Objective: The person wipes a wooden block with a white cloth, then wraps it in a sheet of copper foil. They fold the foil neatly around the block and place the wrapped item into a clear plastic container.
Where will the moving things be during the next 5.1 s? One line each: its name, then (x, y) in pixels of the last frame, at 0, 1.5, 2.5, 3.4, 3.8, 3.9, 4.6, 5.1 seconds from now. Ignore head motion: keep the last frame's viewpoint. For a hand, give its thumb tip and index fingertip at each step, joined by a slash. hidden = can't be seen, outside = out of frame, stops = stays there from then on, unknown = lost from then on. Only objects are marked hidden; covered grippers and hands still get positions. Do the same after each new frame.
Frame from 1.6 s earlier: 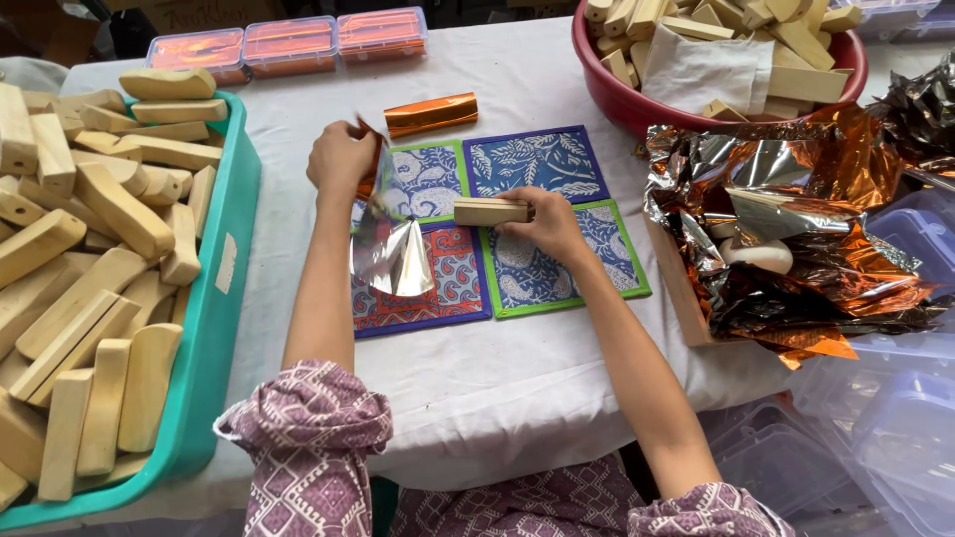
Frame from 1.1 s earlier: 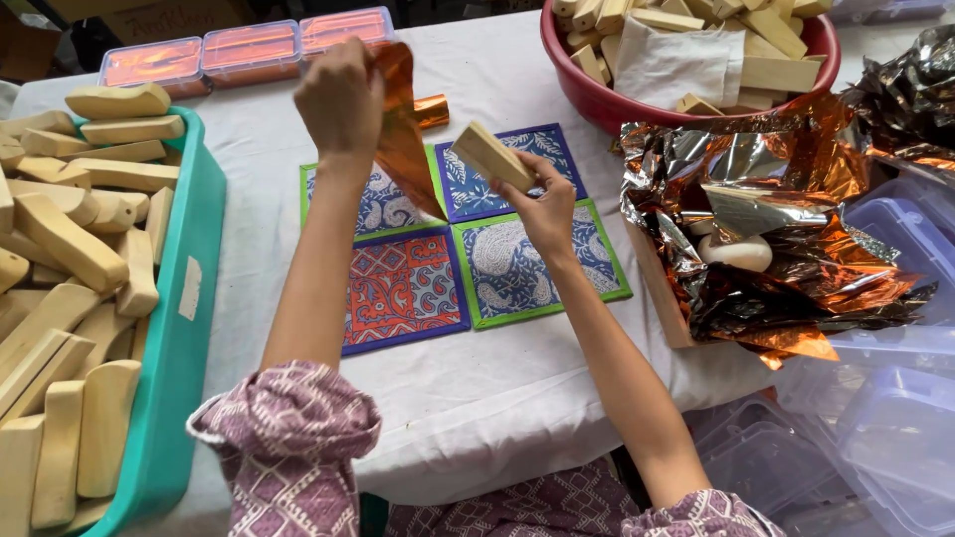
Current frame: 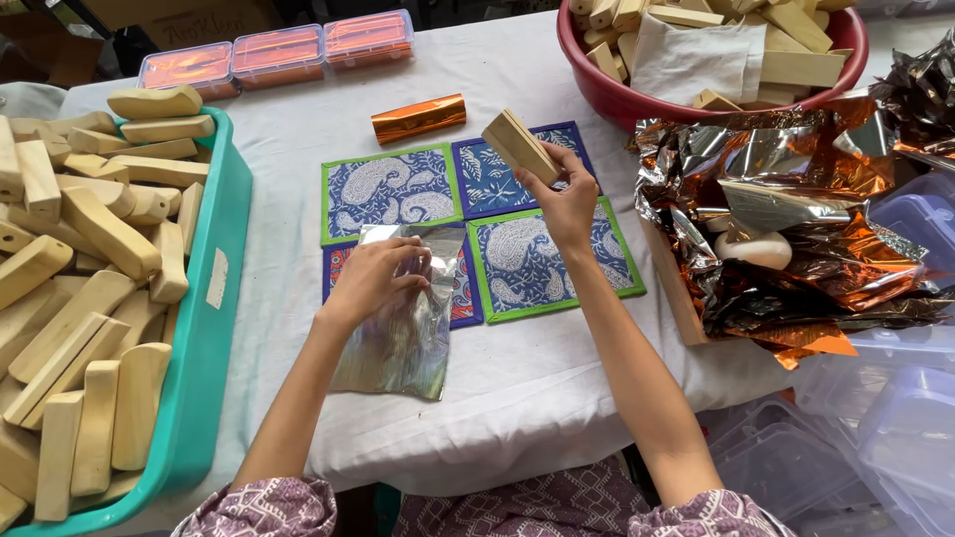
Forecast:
wooden block: (521, 148) (471, 251) (471, 250) (477, 237) (478, 238) (478, 232) (478, 229) hidden
copper foil sheet: (398, 316) (451, 217) (450, 205) (450, 198) (453, 199) (452, 200) (461, 203) (456, 207)
left hand: (427, 283)/(425, 254) (456, 207)/(452, 217) (472, 276)/(458, 230) (478, 287)/(459, 274) (475, 270)/(465, 264) (474, 265)/(464, 260) (465, 261)/(456, 227) (466, 254)/(453, 231)
right hand: (515, 170)/(536, 142) (485, 262)/(472, 231) (490, 263)/(473, 232) (486, 252)/(476, 221) (488, 253)/(479, 222) (486, 251)/(477, 217) (490, 253)/(479, 223) (488, 250)/(492, 232)

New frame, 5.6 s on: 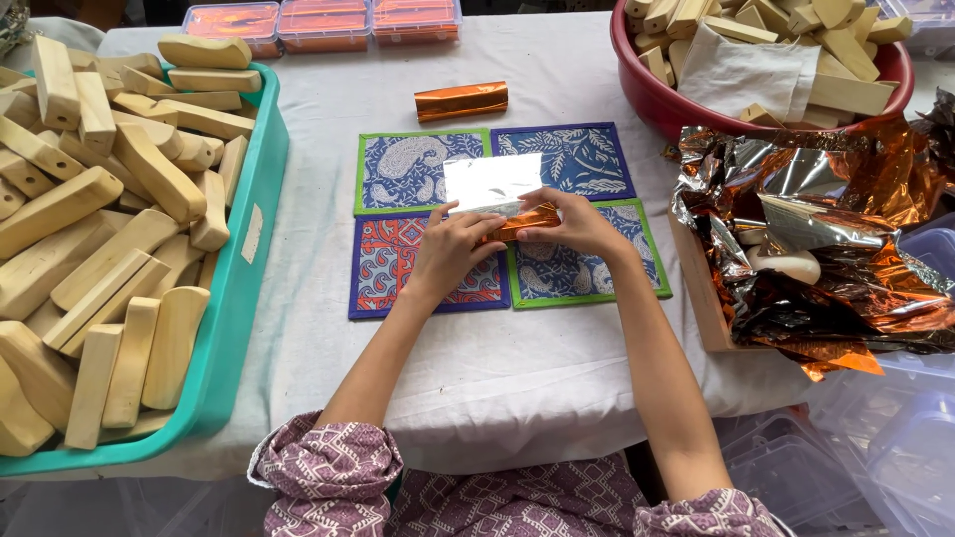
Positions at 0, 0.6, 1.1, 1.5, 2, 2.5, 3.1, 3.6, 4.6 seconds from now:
copper foil sheet: (498, 195) (499, 201) (496, 209) (495, 210) (498, 218) (497, 218) (501, 223) (503, 222) (502, 229)
left hand: (503, 248)/(501, 221) (497, 245)/(497, 210) (497, 252)/(490, 205) (500, 249)/(490, 204) (495, 245)/(487, 215) (493, 262)/(482, 222) (495, 250)/(478, 222) (486, 254)/(473, 222) (492, 247)/(464, 216)
right hand: (519, 241)/(521, 203) (522, 244)/(512, 212) (519, 252)/(512, 220) (519, 246)/(520, 215) (518, 247)/(521, 221) (516, 244)/(514, 212) (520, 260)/(512, 218) (518, 246)/(520, 213) (518, 225)/(529, 212)

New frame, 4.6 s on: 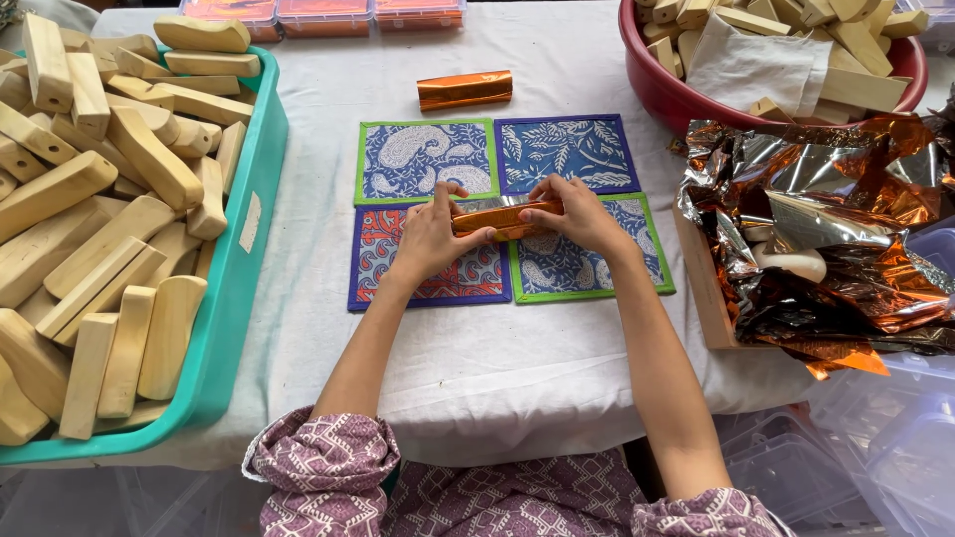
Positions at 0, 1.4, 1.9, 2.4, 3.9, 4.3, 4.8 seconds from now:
left hand: (494, 239)/(466, 207) (490, 250)/(466, 221) (503, 251)/(490, 201) (503, 232)/(491, 209) (490, 216)/(477, 201) (485, 223)/(478, 217) (501, 233)/(493, 216)
right hand: (520, 217)/(532, 204) (521, 236)/(516, 204) (525, 249)/(520, 209) (519, 224)/(524, 171) (510, 212)/(502, 203) (514, 211)/(510, 203) (511, 206)/(515, 202)

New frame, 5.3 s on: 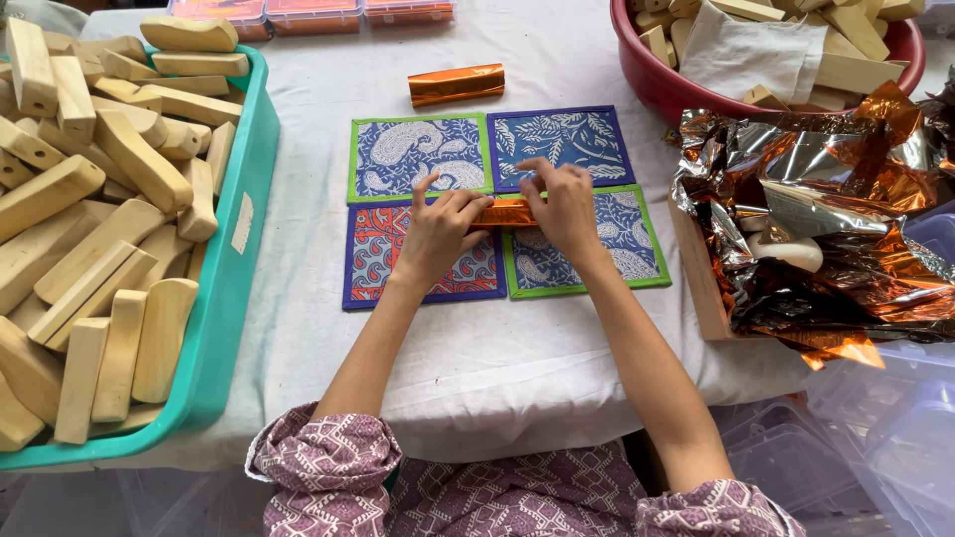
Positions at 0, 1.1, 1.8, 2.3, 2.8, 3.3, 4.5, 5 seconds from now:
copper foil sheet: (504, 212) (494, 208) (461, 96) stops
left hand: (484, 237)/(489, 202) (486, 227)/(481, 188) (461, 137)/(454, 98) (461, 140)/(445, 94) (460, 139)/(447, 102) (459, 121)/(445, 97) (542, 251)/(521, 210) (542, 246)/(523, 206)
right hand: (518, 185)/(517, 172) (516, 228)/(512, 189) (490, 132)/(482, 88) (490, 133)/(483, 90) (490, 138)/(485, 94) (497, 128)/(501, 99) unknown

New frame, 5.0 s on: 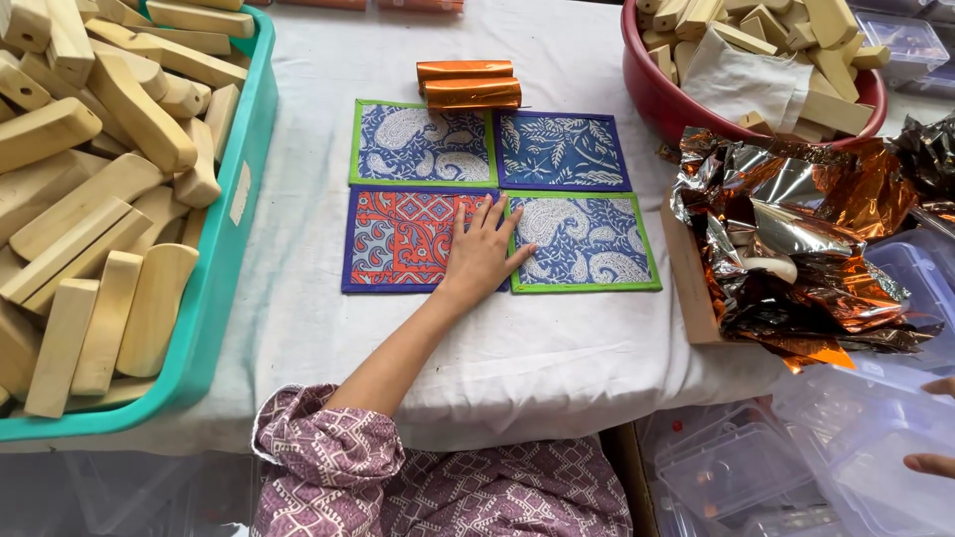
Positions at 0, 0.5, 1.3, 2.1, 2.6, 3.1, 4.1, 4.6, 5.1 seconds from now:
clear plastic container with hinged lid: (886, 436) (886, 431) (547, 140) (504, 177) (514, 184) (522, 187) (514, 188) (498, 210) (503, 214)
left hand: (535, 248)/(518, 208) (537, 247)/(520, 208) (485, 208)/(457, 160) (481, 193)/(472, 165) (489, 210)/(466, 153) (481, 199)/(476, 165) (441, 151)/(440, 149) (429, 151)/(421, 146) (463, 198)/(458, 172)

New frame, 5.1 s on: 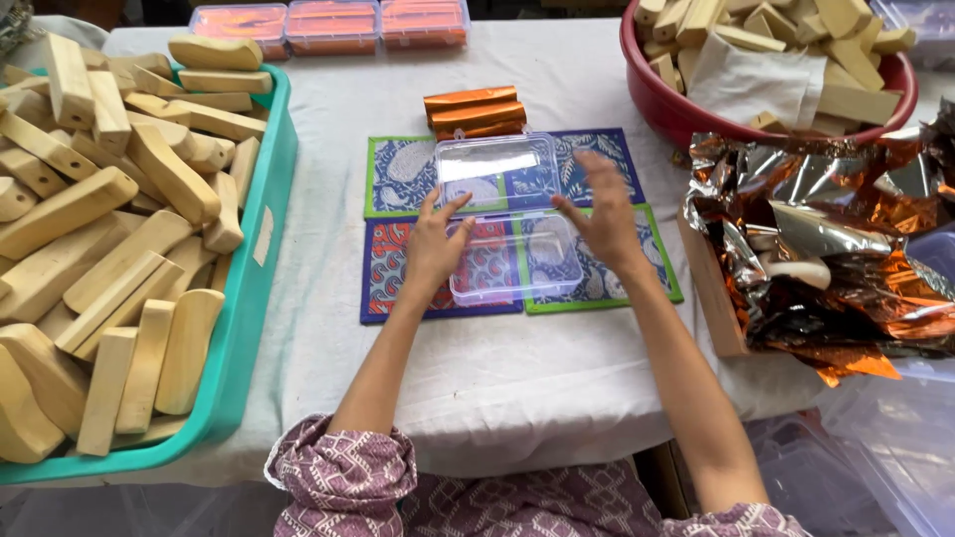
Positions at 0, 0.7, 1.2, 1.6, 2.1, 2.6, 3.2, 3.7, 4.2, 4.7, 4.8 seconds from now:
white cloth: (755, 84) (757, 86) (732, 79) (534, 139) (498, 266) (500, 270) (479, 284) (513, 262) (474, 281) (526, 262) (519, 259)
right hand: (550, 203)/(571, 153) (783, 100)/(872, 76) (755, 69)/(760, 52) (615, 129)/(606, 100) (531, 263)/(509, 268) (524, 274)/(490, 248) (479, 271)/(466, 276) (546, 282)/(533, 274) (473, 263)/(465, 261) (548, 259)/(540, 256) (545, 262)/(535, 263)

